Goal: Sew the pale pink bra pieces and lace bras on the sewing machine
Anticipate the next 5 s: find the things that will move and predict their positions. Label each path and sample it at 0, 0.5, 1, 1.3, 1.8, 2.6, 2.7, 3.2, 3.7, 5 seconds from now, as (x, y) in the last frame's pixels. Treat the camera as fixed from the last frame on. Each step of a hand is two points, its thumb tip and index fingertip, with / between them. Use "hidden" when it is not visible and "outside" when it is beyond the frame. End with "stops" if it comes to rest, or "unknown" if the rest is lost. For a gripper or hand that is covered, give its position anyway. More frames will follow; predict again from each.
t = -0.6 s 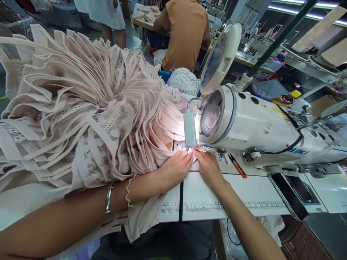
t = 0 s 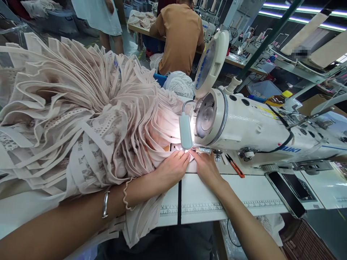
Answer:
pale pink lace bra piece: (170, 154) (170, 147) (170, 142) (170, 142) (170, 145) (169, 145) (170, 143) (169, 143) (168, 140) (172, 135)
left hand: (183, 162)/(189, 157) (179, 156)/(179, 161) (179, 155)/(181, 156) (182, 158)/(185, 160) (181, 160)/(182, 165) (182, 159)/(180, 164) (182, 159)/(180, 163) (178, 159)/(186, 159) (180, 155)/(182, 156) unknown
right hand: (199, 158)/(187, 150) (201, 159)/(187, 153) (200, 161)/(188, 154) (193, 160)/(189, 159) (194, 158)/(191, 163) (198, 164)/(188, 162) (199, 164)/(187, 163) (198, 162)/(187, 163) (199, 164)/(187, 157) (201, 156)/(191, 153)

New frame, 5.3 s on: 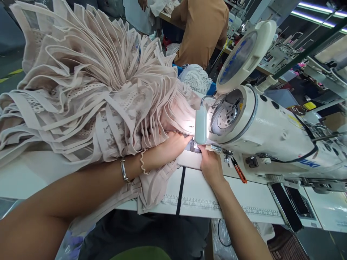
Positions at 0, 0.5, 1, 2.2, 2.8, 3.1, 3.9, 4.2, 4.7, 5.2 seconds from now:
pale pink lace bra piece: hidden hidden (169, 141) (176, 140) (179, 157) (177, 147) (177, 149) (177, 148) (175, 147) (172, 149)
left hand: (177, 140)/(184, 142) (185, 147)/(183, 153) (190, 155)/(184, 160) (181, 155)/(187, 159) (189, 176)/(196, 171) (184, 161)/(189, 158) (185, 163)/(198, 161) (185, 165)/(196, 160) (187, 160)/(192, 161) (191, 163)/(197, 158)
right hand: (207, 157)/(196, 146) (204, 157)/(194, 145) (206, 158)/(194, 145) (210, 153)/(211, 152) (204, 159)/(198, 158) (201, 158)/(198, 161) (198, 158)/(198, 157) (201, 156)/(198, 158) (196, 163)/(193, 154) (204, 158)/(194, 148)

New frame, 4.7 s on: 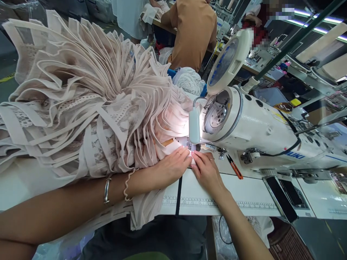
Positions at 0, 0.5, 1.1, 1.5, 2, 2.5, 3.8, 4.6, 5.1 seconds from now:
pale pink lace bra piece: (171, 148) (169, 150) (170, 150) (170, 149) (170, 149) (171, 138) (174, 139) stops
left hand: (184, 161)/(189, 161) (187, 163)/(194, 158) (186, 160)/(192, 155) (186, 158)/(191, 155) (186, 158)/(192, 153) (183, 150)/(185, 153) (183, 152)/(185, 153) (182, 155)/(181, 161) (185, 153)/(182, 159)
right hand: (192, 163)/(190, 154) (200, 157)/(190, 148) (203, 159)/(190, 148) (202, 158)/(190, 147) (200, 157)/(190, 147) (201, 158)/(188, 151) (198, 155)/(193, 154) (197, 155)/(193, 159) (198, 159)/(191, 157)

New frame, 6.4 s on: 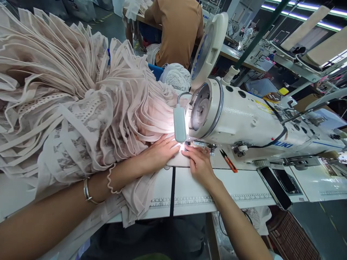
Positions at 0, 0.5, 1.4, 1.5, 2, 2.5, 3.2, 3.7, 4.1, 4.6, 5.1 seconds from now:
pale pink lace bra piece: (164, 137) (165, 130) (166, 126) (166, 126) (165, 126) (165, 127) (164, 127) (165, 120) hidden hidden hidden
pale pink lace bra piece: hidden hidden hidden hidden hidden hidden hidden hidden (157, 167) (164, 166) (167, 150)
left hand: (173, 152)/(176, 153) (174, 149)/(175, 152) (178, 145)/(179, 138) (178, 146)/(179, 137) (175, 143)/(177, 142) (175, 143)/(178, 139) (174, 142)/(177, 142) (175, 131)/(180, 129) (143, 152)/(149, 153) (154, 186)/(148, 185) (164, 173)/(178, 167)
right hand: (193, 157)/(182, 154) (193, 155)/(182, 148) (194, 151)/(183, 148) (195, 152)/(183, 147) (196, 152)/(185, 144) (196, 154)/(184, 143) (195, 154)/(184, 143) (186, 150)/(184, 142) (166, 160)/(158, 152) (178, 175)/(182, 178) (186, 155)/(188, 153)

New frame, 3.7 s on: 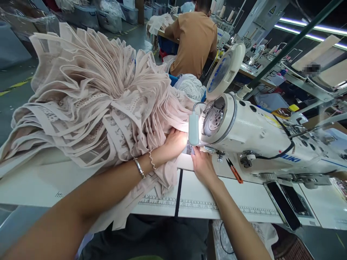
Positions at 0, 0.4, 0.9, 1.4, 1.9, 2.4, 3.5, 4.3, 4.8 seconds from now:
pale pink lace bra piece: hidden (167, 167) (174, 168) (176, 153) (172, 148) (177, 159) (174, 154) (174, 152) (172, 151)
left hand: (185, 136)/(190, 135) (157, 152)/(161, 154) (163, 185)/(158, 183) (172, 174)/(185, 171) (178, 159)/(181, 162) (187, 178)/(194, 173) (185, 165)/(195, 163) (184, 168)/(192, 163) (186, 167)/(192, 162)
right hand: (193, 155)/(191, 147) (176, 162)/(169, 153) (187, 177)/(190, 180) (193, 160)/(195, 158) (219, 162)/(216, 163) (201, 164)/(198, 166) (194, 161)/(194, 160) (197, 160)/(195, 162) (196, 166)/(191, 157)

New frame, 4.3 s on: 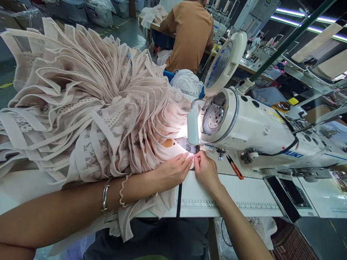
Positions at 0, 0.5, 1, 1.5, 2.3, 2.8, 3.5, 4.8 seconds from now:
pale pink lace bra piece: (173, 151) (171, 150) (169, 153) (169, 152) (168, 149) (169, 150) (170, 141) (173, 143)
left hand: (184, 167)/(193, 161) (186, 165)/(192, 161) (186, 163)/(191, 160) (187, 162)/(192, 157) (185, 158)/(190, 157) (184, 157)/(187, 157) (184, 152)/(184, 153) (186, 157)/(183, 161)
right hand: (197, 157)/(195, 160) (196, 164)/(191, 155) (198, 157)/(188, 151) (201, 158)/(190, 149) (200, 158)/(189, 148) (201, 158)/(190, 149) (202, 158)/(191, 152) (197, 159)/(191, 157)

